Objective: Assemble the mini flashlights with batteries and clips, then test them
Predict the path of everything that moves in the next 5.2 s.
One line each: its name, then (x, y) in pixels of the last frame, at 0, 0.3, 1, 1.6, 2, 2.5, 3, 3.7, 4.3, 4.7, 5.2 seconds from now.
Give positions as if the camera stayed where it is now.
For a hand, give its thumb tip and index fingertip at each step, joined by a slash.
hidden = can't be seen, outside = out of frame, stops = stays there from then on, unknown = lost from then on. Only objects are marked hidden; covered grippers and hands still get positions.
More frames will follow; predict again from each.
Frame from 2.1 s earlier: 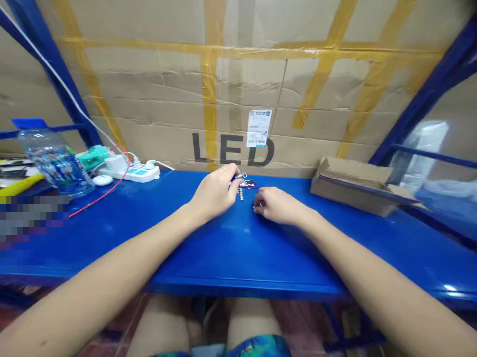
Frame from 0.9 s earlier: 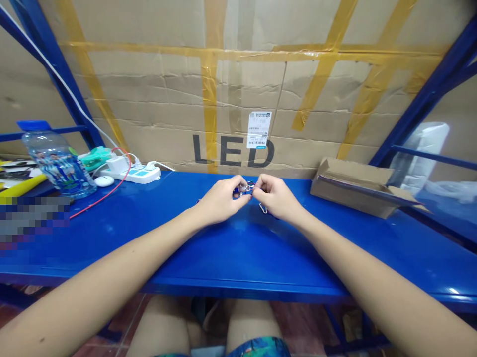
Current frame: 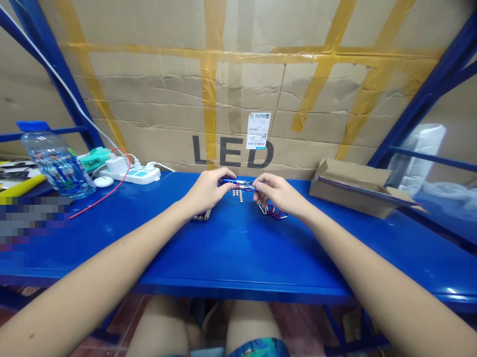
blue mini flashlight: (227, 181) (242, 193) (250, 198) (242, 209) (242, 210) (242, 206) (245, 204) (246, 209) stops
small carabiner clip: (250, 185) hidden hidden (269, 233) (270, 233) (270, 232) (274, 233) (279, 233) (281, 228) (281, 227) hidden
left hand: (234, 184)/(236, 181) (245, 197)/(245, 195) (244, 171)/(257, 176) (223, 158)/(246, 172) (216, 156)/(246, 172) stops
right hand: (253, 184)/(254, 188) (243, 205)/(245, 209) (246, 211)/(245, 212) (244, 222)/(237, 220) (244, 222)/(235, 222) (245, 216)/(235, 219) (250, 213)/(240, 218) (251, 217)/(239, 224) (250, 212)/(238, 218) (251, 216)/(238, 221) (250, 218)/(235, 223)

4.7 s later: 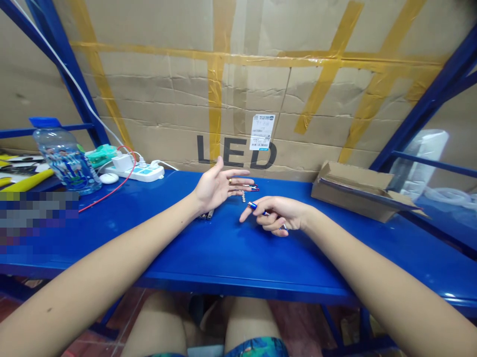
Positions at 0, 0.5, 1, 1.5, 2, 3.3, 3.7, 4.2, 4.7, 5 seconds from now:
blue mini flashlight: (253, 206) (253, 208) (254, 205) (254, 172) hidden (239, 181) stops
silver mini flashlight: hidden hidden (212, 210) (212, 210) (212, 210) (212, 210) (212, 210) (216, 212) (262, 190) (266, 187)
flashlight end cap with ring: hidden hidden hidden (209, 218) (209, 218) (209, 218) (209, 218) (223, 215) (237, 213) (242, 216)
left hand: (223, 155)/(252, 172) (222, 156)/(251, 172) (220, 154)/(248, 169) (203, 148)/(228, 163) (212, 175)/(215, 179) (216, 190)/(220, 194) (215, 197)/(218, 202) (219, 198)/(220, 202) (240, 212)/(240, 203) (247, 213)/(249, 206)
right hand: (254, 215)/(241, 220) (253, 218)/(238, 221) (253, 215)/(243, 218) (254, 174)/(252, 174) (237, 180)/(236, 181) (239, 176)/(236, 177) (237, 186)/(231, 189) (213, 213)/(213, 217) (266, 198)/(265, 196) (270, 196)/(269, 195)

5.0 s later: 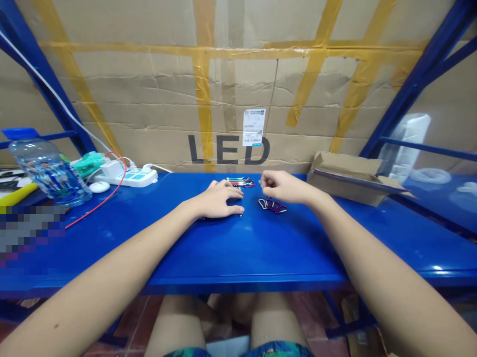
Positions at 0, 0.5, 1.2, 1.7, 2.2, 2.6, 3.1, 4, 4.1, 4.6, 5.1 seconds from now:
silver mini flashlight: (262, 182) (261, 184) (255, 186) (251, 194) (249, 197) (249, 198) (250, 199) (249, 190) (249, 189) (250, 184) (248, 183)
button cell battery: hidden hidden (238, 200) (238, 201) (241, 189) (248, 195) hidden hidden hidden hidden hidden
left hand: (246, 210)/(247, 202) (239, 203)/(243, 199) (231, 197)/(238, 199) (236, 201)/(237, 202) (239, 192)/(239, 195) (248, 197)/(251, 200) (242, 195)/(247, 196) (246, 195)/(245, 192) (247, 193)/(246, 190) (248, 185)/(249, 184) (237, 183)/(240, 180)
right hand: (266, 191)/(266, 190) (263, 192)/(262, 186) (261, 194)/(252, 182) (252, 203)/(250, 200) (249, 206)/(250, 209) (249, 206)/(250, 209) (251, 206)/(251, 211) (249, 195)/(252, 197) (249, 193)/(254, 194) (250, 187)/(256, 190) (248, 184)/(256, 188)

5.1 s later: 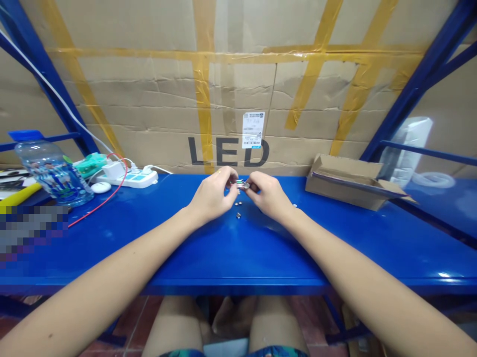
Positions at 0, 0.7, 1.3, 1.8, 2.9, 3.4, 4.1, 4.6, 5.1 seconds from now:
silver mini flashlight: (246, 185) (244, 199) (246, 199) (249, 196) (247, 199) (247, 201) (246, 184) (243, 189) (243, 189)
flashlight end cap with ring: (238, 215) (238, 215) (238, 215) (238, 215) (238, 215) (238, 215) (239, 185) (237, 188) hidden
left hand: (235, 185)/(237, 183) (233, 207)/(234, 208) (242, 200)/(245, 203) (238, 200)/(242, 202) (245, 196)/(248, 197) (245, 201)/(243, 201) (242, 187)/(247, 182) (245, 193)/(248, 184) (240, 188)/(244, 194)
right hand: (246, 187)/(253, 191) (245, 208)/(246, 209) (246, 207)/(242, 208) (250, 207)/(248, 208) (248, 206)/(245, 208) (242, 206)/(248, 213) (249, 183)/(251, 185) (245, 188)/(247, 189) (245, 191)/(251, 200)

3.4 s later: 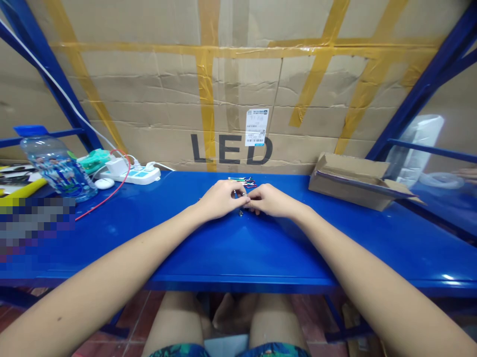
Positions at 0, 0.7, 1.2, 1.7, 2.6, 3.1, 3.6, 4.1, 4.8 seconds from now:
silver mini flashlight: (249, 198) (249, 182) (245, 187) (246, 187) (242, 191) (242, 191) (245, 192) (241, 182) (237, 184)
flashlight end cap with ring: (241, 213) (242, 182) (239, 186) hidden hidden hidden hidden (249, 183) (244, 184)
left hand: (247, 199)/(245, 199) (245, 185)/(249, 179) (248, 191)/(250, 182) (243, 186)/(246, 192) (247, 193)/(243, 195) (245, 195)/(243, 197) (246, 193)/(245, 198) (244, 184)/(245, 188) (241, 185)/(241, 189)
right hand: (245, 204)/(250, 211) (252, 180)/(254, 183) (248, 186)/(250, 187) (247, 188)/(253, 197) (248, 190)/(255, 200) (249, 191)/(257, 201) (249, 192)/(255, 200) (254, 179)/(261, 191) (261, 206)/(259, 209)

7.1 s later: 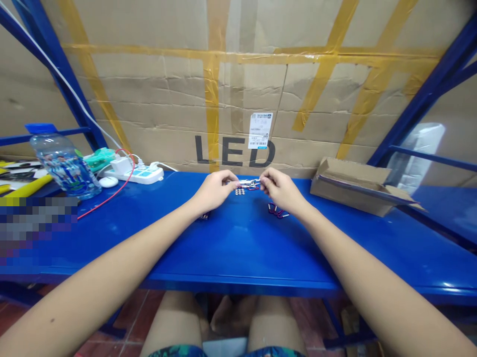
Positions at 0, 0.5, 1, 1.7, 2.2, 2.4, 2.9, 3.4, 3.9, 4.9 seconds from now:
silver mini flashlight: (236, 183) (239, 183) (247, 187) (246, 192) (247, 197) (245, 204) (244, 201) (243, 204) stops
silver carabiner clip: (257, 182) (254, 185) hidden hidden hidden (261, 214) (259, 213) (261, 218) stops
left hand: (240, 183)/(239, 184) (239, 182)/(239, 185) (249, 187)/(243, 185) (223, 157)/(246, 174) (215, 155)/(244, 169) (218, 155)/(245, 170) stops
right hand: (262, 179)/(262, 184) (258, 184)/(251, 188) (247, 193)/(243, 192) (242, 200)/(249, 198) (245, 207)/(248, 208) (246, 213)/(246, 218) (245, 213)/(244, 216) (244, 214)/(238, 223) (244, 215)/(238, 225) (243, 215)/(231, 224)

